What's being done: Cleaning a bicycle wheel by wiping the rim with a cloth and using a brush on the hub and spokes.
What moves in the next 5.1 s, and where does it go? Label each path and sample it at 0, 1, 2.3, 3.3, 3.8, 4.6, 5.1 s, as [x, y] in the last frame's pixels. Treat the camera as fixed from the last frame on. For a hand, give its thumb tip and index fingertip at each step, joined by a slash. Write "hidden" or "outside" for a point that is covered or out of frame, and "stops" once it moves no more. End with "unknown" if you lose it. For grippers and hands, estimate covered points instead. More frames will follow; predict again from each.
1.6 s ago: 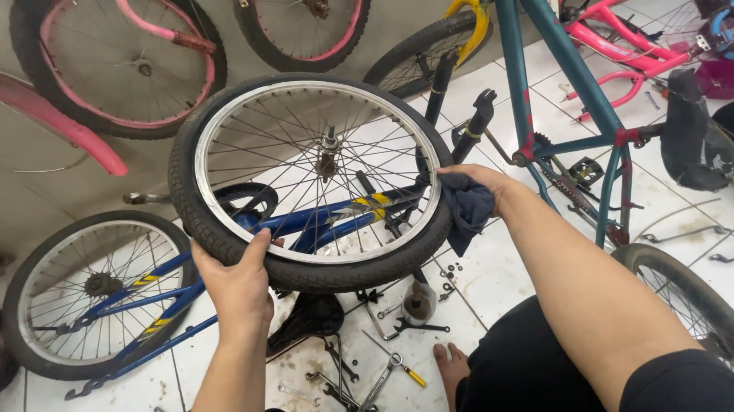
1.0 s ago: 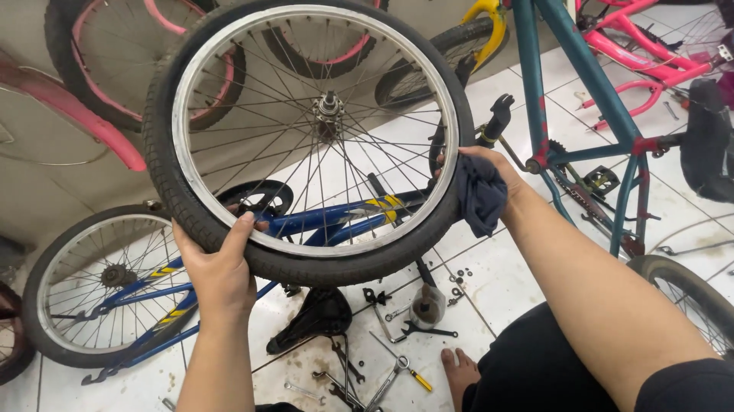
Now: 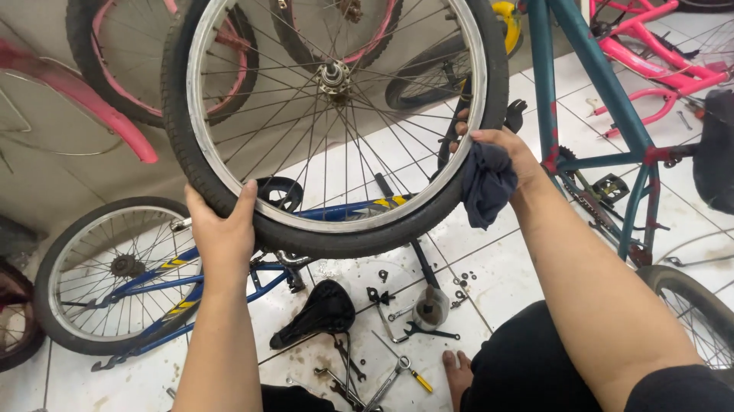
bicycle wheel with silver rim and black tire: [335, 89] [386, 17] [335, 162] [330, 183] [313, 149] [342, 177] [345, 177]
dark blue cloth: [489, 183] [456, 164] [459, 214] [454, 246] [452, 232] [482, 229] [487, 228]
left hand: [256, 172]/[192, 173] [319, 96]/[294, 87] [334, 189]/[296, 147] [308, 215]/[273, 176] [277, 237]/[239, 159] [288, 236]/[290, 237] [279, 214]/[269, 229]
right hand: [471, 133]/[458, 114] [435, 124]/[445, 100] [388, 236]/[380, 202] [426, 208]/[424, 228] [423, 195]/[431, 206] [444, 197]/[467, 203] [451, 191]/[488, 192]

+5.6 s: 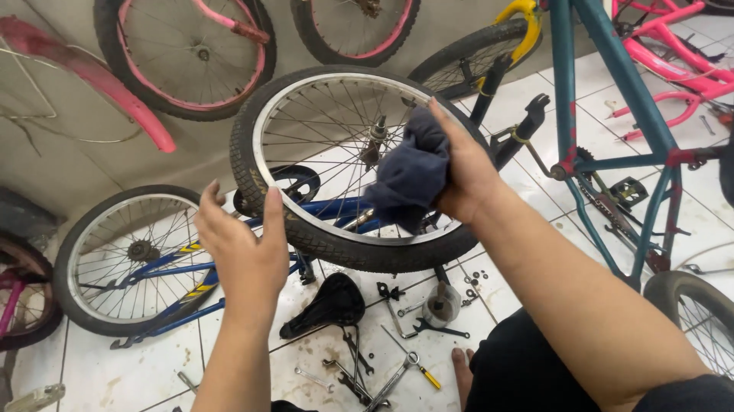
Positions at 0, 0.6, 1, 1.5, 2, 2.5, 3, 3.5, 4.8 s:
bicycle wheel with silver rim and black tire: [365, 164] [365, 164] [375, 183] [361, 166] [362, 172] [359, 167] [361, 164] stops
dark blue cloth: [411, 172] [217, 243] [276, 304] [270, 271] [266, 276] [265, 278] [272, 275] stops
left hand: [272, 190]/[214, 188] [184, 250]/[178, 224] [273, 242]/[295, 277] [262, 204]/[265, 219] [276, 213]/[273, 220] [274, 213]/[272, 227] [280, 212]/[281, 229] [286, 211]/[284, 232] [285, 210]/[280, 225]
right hand: [431, 100]/[403, 133] [326, 156]/[313, 149] [479, 295]/[487, 302] [458, 292]/[460, 263] [445, 302]/[437, 292] [443, 294]/[440, 291] [451, 301]/[444, 295] [445, 285]/[439, 285] [449, 291]/[440, 283]

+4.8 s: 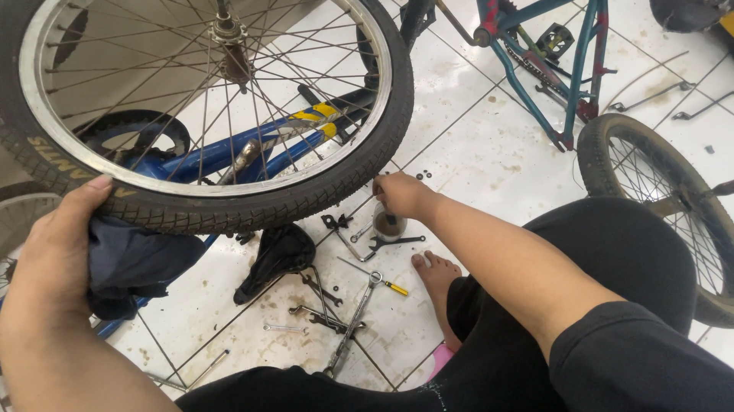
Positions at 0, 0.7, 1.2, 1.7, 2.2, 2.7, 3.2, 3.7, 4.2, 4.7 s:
bicycle wheel with silver rim and black tire: [210, 72] [210, 72] [211, 70] [212, 71] [210, 68] [207, 74] [206, 74] [197, 75] stops
dark blue cloth: [138, 263] [138, 264] [139, 263] [140, 262] [141, 260] [143, 253] [150, 253] [144, 249] [140, 251] [138, 252]
wooden-handled paintbrush: [388, 208] [385, 205] [382, 202] [386, 196] [378, 186] [189, 291] outside hidden hidden hidden
left hand: [104, 176]/[120, 196] [103, 176]/[120, 205] [103, 175]/[129, 197] [104, 176]/[127, 196] [104, 168]/[113, 205] [89, 159]/[140, 192] [76, 164]/[105, 157] [82, 156]/[88, 156] stops
right hand: [390, 202]/[380, 197] [385, 194]/[380, 196] [380, 195]/[377, 197] [372, 192]/[375, 188] [366, 198]/[372, 195] [329, 236]/[338, 235] outside outside outside outside

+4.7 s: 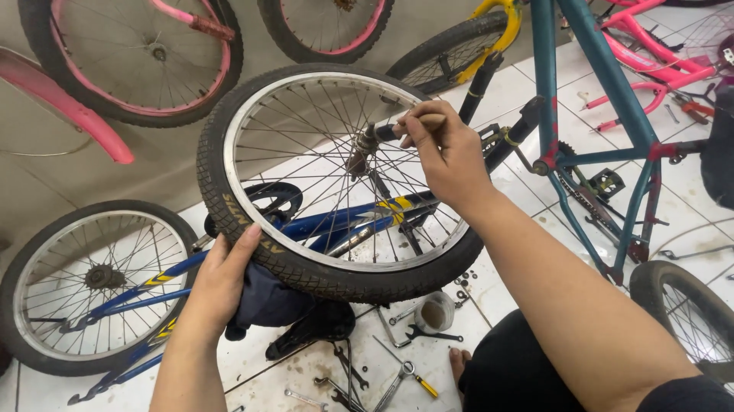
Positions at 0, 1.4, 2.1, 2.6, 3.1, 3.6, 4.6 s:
wooden-handled paintbrush: [399, 129] [425, 118] [413, 125] [402, 131] [404, 127] [381, 162] [369, 176]
right hand: [411, 120]/[408, 120] [461, 92]/[458, 92] [431, 113]/[430, 112] [411, 124]/[413, 126] [419, 115]/[418, 117] [379, 157]/[379, 155] [365, 184]/[365, 185]

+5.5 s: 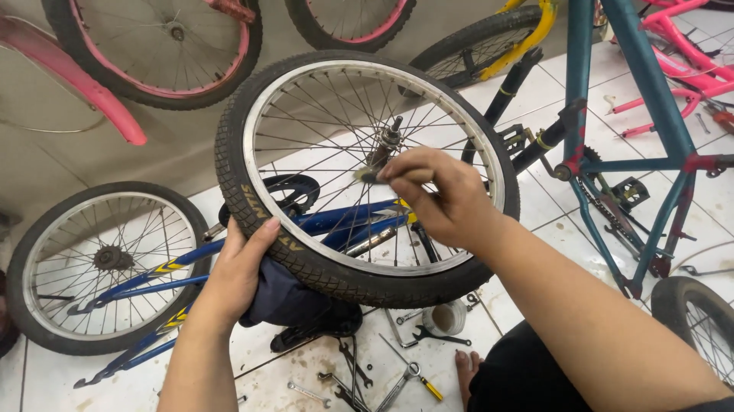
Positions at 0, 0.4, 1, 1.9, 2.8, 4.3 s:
wooden-handled paintbrush: [393, 175] [388, 194] [386, 193] [406, 145] [373, 165] [350, 140]
right hand: [389, 178]/[388, 175] [407, 149]/[397, 157] [409, 140]/[398, 148] [425, 117]/[421, 118] [412, 132]/[402, 134] [385, 114]/[380, 114]

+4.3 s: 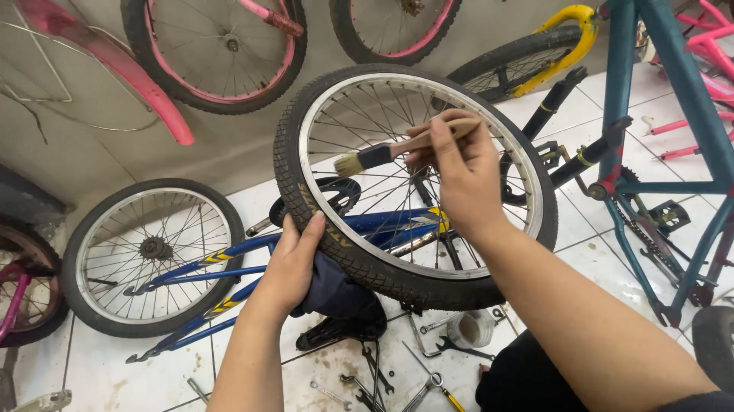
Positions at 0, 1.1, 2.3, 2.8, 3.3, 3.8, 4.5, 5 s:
wooden-handled paintbrush: [405, 147] [453, 124] [390, 155] [372, 142] [380, 149] [419, 133] [476, 124] [458, 134]
left hand: [334, 204]/[308, 203] [333, 201]/[301, 203] [332, 202]/[304, 199] [330, 207]/[305, 202] [336, 201]/[303, 203] [332, 203]/[301, 203] [322, 210]/[303, 196] [314, 215]/[308, 197]
right hand: [441, 124]/[435, 123] [458, 113]/[461, 113] [379, 162]/[380, 155] [401, 126]/[398, 125] [399, 130]/[396, 130] [444, 107]/[442, 108] [489, 108]/[487, 107] [461, 133]/[459, 125]

